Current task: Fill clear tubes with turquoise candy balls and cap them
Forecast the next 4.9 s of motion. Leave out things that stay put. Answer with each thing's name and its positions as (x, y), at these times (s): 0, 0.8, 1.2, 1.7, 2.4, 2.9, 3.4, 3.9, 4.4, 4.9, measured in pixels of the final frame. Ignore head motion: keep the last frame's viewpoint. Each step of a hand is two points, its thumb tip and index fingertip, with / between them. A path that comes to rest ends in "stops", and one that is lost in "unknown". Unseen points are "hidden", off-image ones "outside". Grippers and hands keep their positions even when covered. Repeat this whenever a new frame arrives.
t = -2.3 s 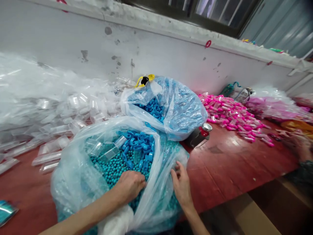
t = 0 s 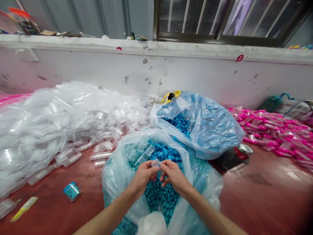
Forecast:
clear plastic tube: (156, 164) (159, 175) (157, 177) (150, 179) (149, 191) (151, 192) (149, 183) (143, 175) (138, 175) (141, 180)
left hand: (159, 168)/(160, 167) (161, 171)/(161, 173) (163, 172)/(161, 176) (152, 181)/(156, 176) (140, 186)/(149, 183) (140, 192)/(151, 188) (143, 186)/(148, 182) (148, 172)/(146, 174) (141, 168)/(140, 173) (146, 174)/(146, 176)
right hand: (159, 166)/(156, 168) (170, 177)/(166, 176) (169, 176)/(165, 172) (167, 179)/(161, 175) (155, 191)/(153, 190) (158, 190)/(153, 190) (153, 189)/(150, 190) (157, 173)/(154, 173) (149, 175)/(149, 177) (153, 180)/(149, 171)

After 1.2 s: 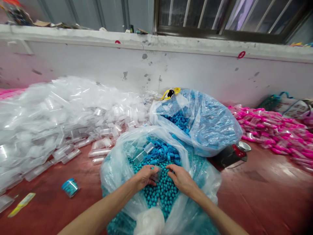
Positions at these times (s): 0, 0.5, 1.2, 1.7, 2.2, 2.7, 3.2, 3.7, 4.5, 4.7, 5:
clear plastic tube: (156, 174) (148, 176) (148, 187) (149, 188) (148, 180) (142, 171) (137, 172) (140, 177) (147, 179) stops
left hand: (162, 169)/(160, 173) (151, 178)/(155, 173) (139, 183)/(147, 180) (139, 188)/(150, 184) (142, 183)/(147, 178) (147, 169)/(145, 170) (140, 165)/(139, 170) (145, 171)/(145, 173) (150, 174)/(151, 169) stops
right hand: (168, 173)/(164, 169) (166, 176)/(160, 171) (154, 188)/(152, 186) (157, 186)/(152, 186) (152, 186)/(149, 187) (156, 170)/(153, 170) (148, 172)/(148, 173) (151, 177)/(148, 168) (158, 171)/(152, 166) (158, 175)/(151, 169) (158, 178)/(150, 174)

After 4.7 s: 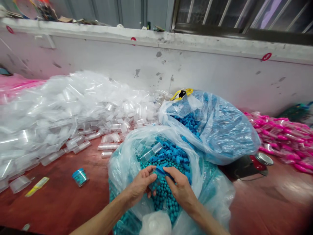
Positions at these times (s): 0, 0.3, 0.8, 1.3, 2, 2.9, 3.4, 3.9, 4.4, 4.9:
clear plastic tube: (155, 181) (156, 182) (161, 183) (159, 181) (159, 184) (161, 180) (160, 180) (161, 181) (78, 180) (78, 180)
blue plastic cap: (160, 170) (159, 173) (163, 173) (162, 173) (162, 178) (162, 174) (160, 172) (160, 176) (123, 174) (87, 171)
left hand: (159, 174)/(160, 171) (160, 174)/(162, 170) (167, 178)/(165, 168) (165, 177)/(163, 169) (165, 181)/(165, 174) (164, 177)/(163, 173) (164, 177)/(163, 167) (165, 179)/(165, 181) (114, 163)/(115, 158) (135, 162)/(140, 159)
right hand: (167, 177)/(160, 170) (167, 180)/(159, 175) (167, 176)/(163, 173) (169, 180)/(163, 175) (168, 185)/(163, 186) (169, 182)/(164, 177) (156, 198)/(158, 166) (152, 202)/(156, 169) (160, 168)/(157, 165) (161, 156)/(157, 154)

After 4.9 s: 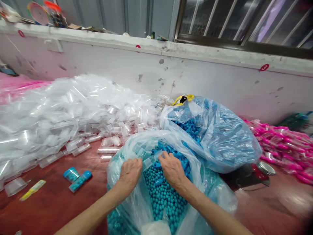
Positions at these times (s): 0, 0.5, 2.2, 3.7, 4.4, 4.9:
clear plastic tube: (148, 163) (151, 160) (142, 175) (146, 178) (151, 183) (153, 185)
left hand: (135, 167)/(140, 164) (148, 163)/(153, 160) (139, 177)/(137, 181) (150, 172)/(150, 171) (158, 180)/(157, 179) (157, 179)/(156, 177)
right hand: (162, 162)/(158, 160) (159, 159)/(157, 162) (144, 173)/(145, 171) (165, 176)/(168, 181) (158, 175)/(153, 169) (164, 175)/(160, 172)

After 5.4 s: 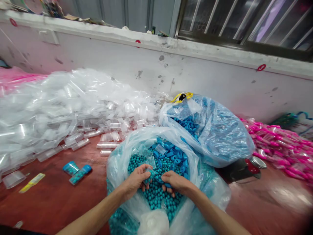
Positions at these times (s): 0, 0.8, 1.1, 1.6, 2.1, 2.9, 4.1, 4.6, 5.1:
clear plastic tube: (151, 176) (156, 177) (154, 177) (154, 178) (155, 179) (156, 176) (52, 210) stops
clear plastic tube: hidden hidden hidden hidden hidden hidden (154, 164) (154, 164) (160, 169)
blue plastic cap: hidden hidden hidden (157, 171) (157, 170) (156, 167) (42, 211) stops
left hand: (153, 171)/(152, 170) (157, 174)/(158, 170) (156, 173)/(157, 169) (159, 173)/(158, 165) (160, 172)/(158, 166) (159, 170)/(159, 163) (143, 168)/(145, 163) (143, 171)/(147, 171) (154, 182)/(157, 178)
right hand: (162, 178)/(162, 187) (162, 166)/(162, 167) (168, 169)/(165, 163) (162, 173)/(156, 168) (164, 174)/(157, 175) (151, 188)/(155, 161) (159, 162)/(155, 159) (175, 177)/(172, 179) (173, 178)/(171, 181)

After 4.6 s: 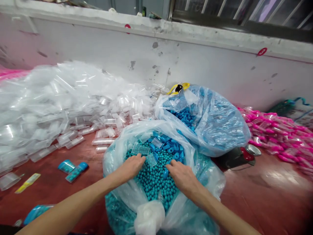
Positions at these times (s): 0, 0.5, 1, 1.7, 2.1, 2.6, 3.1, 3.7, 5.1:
clear plastic tube: (152, 161) (155, 163) (159, 170) (162, 172) (167, 168) (164, 166) (163, 168) (160, 171) (156, 173)
blue plastic cap: hidden hidden hidden hidden hidden (168, 159) (165, 161) (161, 163) (156, 163)
left hand: (140, 165)/(144, 165) (151, 174)/(154, 171) (158, 175)/(157, 171) (154, 177)/(153, 177) (171, 164)/(164, 166) (165, 162)/(165, 163) (164, 165)/(162, 157) (163, 168)/(161, 157) (159, 166)/(160, 160)
right hand: (171, 169)/(168, 171) (169, 170)/(168, 172) (172, 173)/(171, 171) (181, 158)/(175, 157) (170, 163)/(171, 163) (169, 160)/(164, 156) (166, 163)/(161, 158) (166, 160)/(161, 170) (150, 185)/(155, 155)

